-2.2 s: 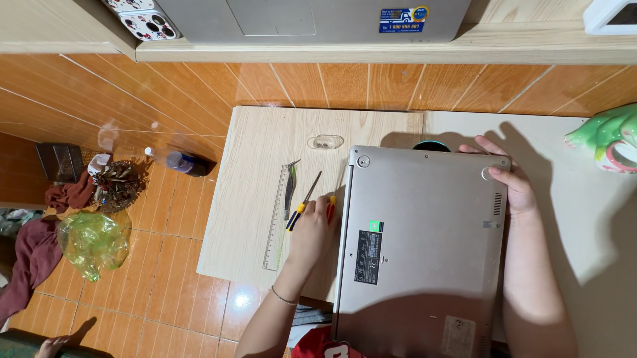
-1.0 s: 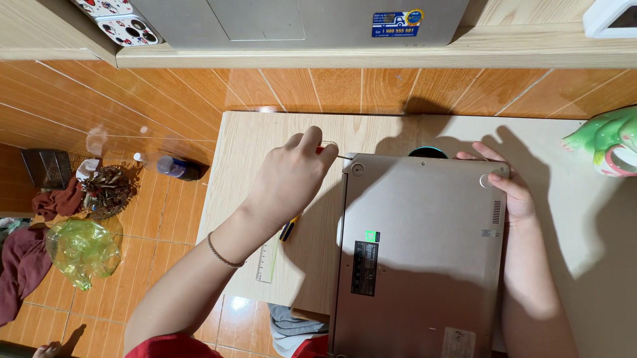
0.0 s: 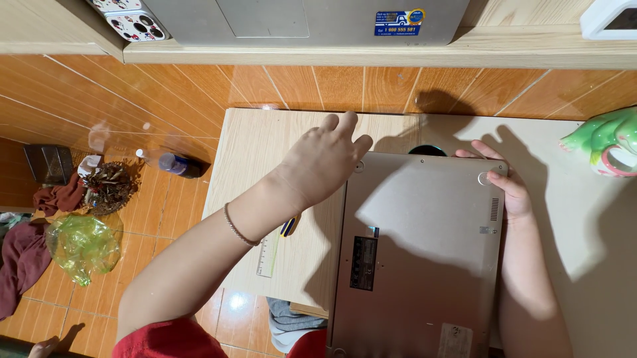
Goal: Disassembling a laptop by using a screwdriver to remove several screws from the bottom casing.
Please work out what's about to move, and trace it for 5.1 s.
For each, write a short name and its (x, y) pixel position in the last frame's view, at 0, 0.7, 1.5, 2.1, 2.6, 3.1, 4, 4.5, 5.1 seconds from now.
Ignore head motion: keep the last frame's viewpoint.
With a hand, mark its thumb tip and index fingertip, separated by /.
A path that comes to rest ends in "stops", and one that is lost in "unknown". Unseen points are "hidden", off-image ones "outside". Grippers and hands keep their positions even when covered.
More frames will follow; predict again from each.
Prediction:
red and yellow screwdriver: hidden hidden (313, 163) (283, 193) (308, 225) stops
dark curved tweezers: (282, 187) (282, 187) (282, 187) (282, 187) (282, 187) (276, 178) (284, 214) (298, 199) (297, 196)
left hand: (351, 155)/(354, 141) (339, 151)/(345, 143) (310, 156)/(294, 169) (279, 191)/(279, 192) (306, 232)/(300, 225) (285, 188)/(273, 190) (298, 200)/(304, 196) (307, 197)/(309, 190) (309, 194)/(308, 190)

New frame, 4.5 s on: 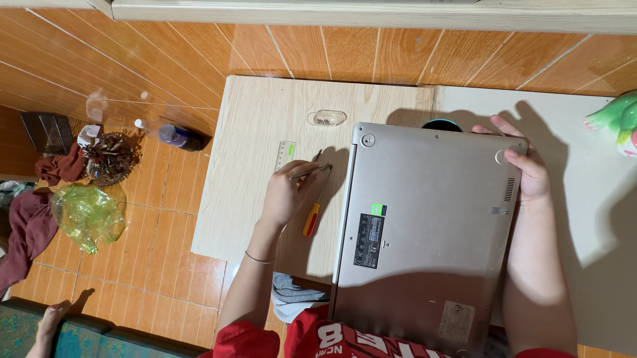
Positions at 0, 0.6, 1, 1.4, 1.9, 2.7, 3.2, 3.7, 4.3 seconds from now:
red and yellow screwdriver: (316, 208) (316, 208) (316, 208) (316, 208) (316, 208) (324, 196) (385, 162) (449, 133) hidden
dark curved tweezers: (307, 175) (306, 172) (298, 160) (295, 137) (295, 154) (344, 150) stops
left hand: (315, 173)/(317, 165) (317, 170)/(316, 165) (309, 153)/(310, 149) (304, 130)/(302, 125) (282, 171)/(295, 158) (311, 197)/(317, 186) (380, 170)/(379, 159) (424, 140)/(429, 128) (454, 127)/(451, 122)
right hand: (507, 152)/(493, 119) (506, 152)/(492, 119) (506, 152)/(491, 119) (505, 152)/(489, 119) (505, 150)/(490, 117) (537, 132)/(497, 114) (530, 136)/(495, 116) (530, 136)/(495, 117) (535, 136)/(497, 118)

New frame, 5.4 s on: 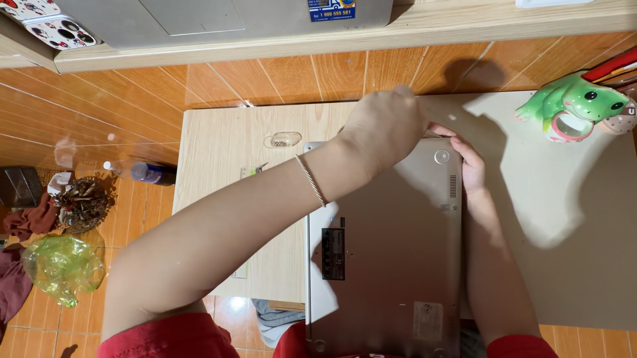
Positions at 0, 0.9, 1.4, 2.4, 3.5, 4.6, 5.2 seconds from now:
red and yellow screwdriver: hidden hidden hidden hidden hidden (298, 161) (364, 139)
left hand: (409, 124)/(400, 123) (401, 128)/(389, 130) (400, 131)/(414, 119) (408, 125)/(402, 126) (396, 127)/(396, 125) (302, 166)/(301, 150) (344, 137)/(344, 137)

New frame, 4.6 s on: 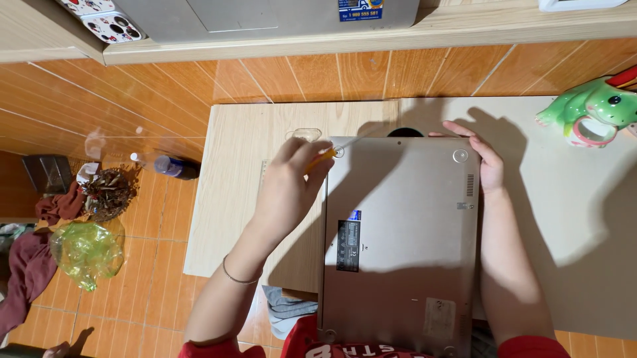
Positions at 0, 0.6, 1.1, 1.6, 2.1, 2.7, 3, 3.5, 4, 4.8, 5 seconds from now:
red and yellow screwdriver: (326, 156) (391, 137) (397, 141) hidden hidden hidden hidden hidden hidden (384, 136) (367, 133)
left hand: (330, 161)/(328, 146) (371, 135)/(371, 134) (380, 136)/(377, 135) (390, 139)/(385, 140) (406, 139)/(403, 139) (418, 126)/(409, 135) (426, 123)/(419, 123) (426, 130)/(412, 134) (426, 127)/(419, 133) (387, 110)/(367, 120) (372, 109)/(350, 123)

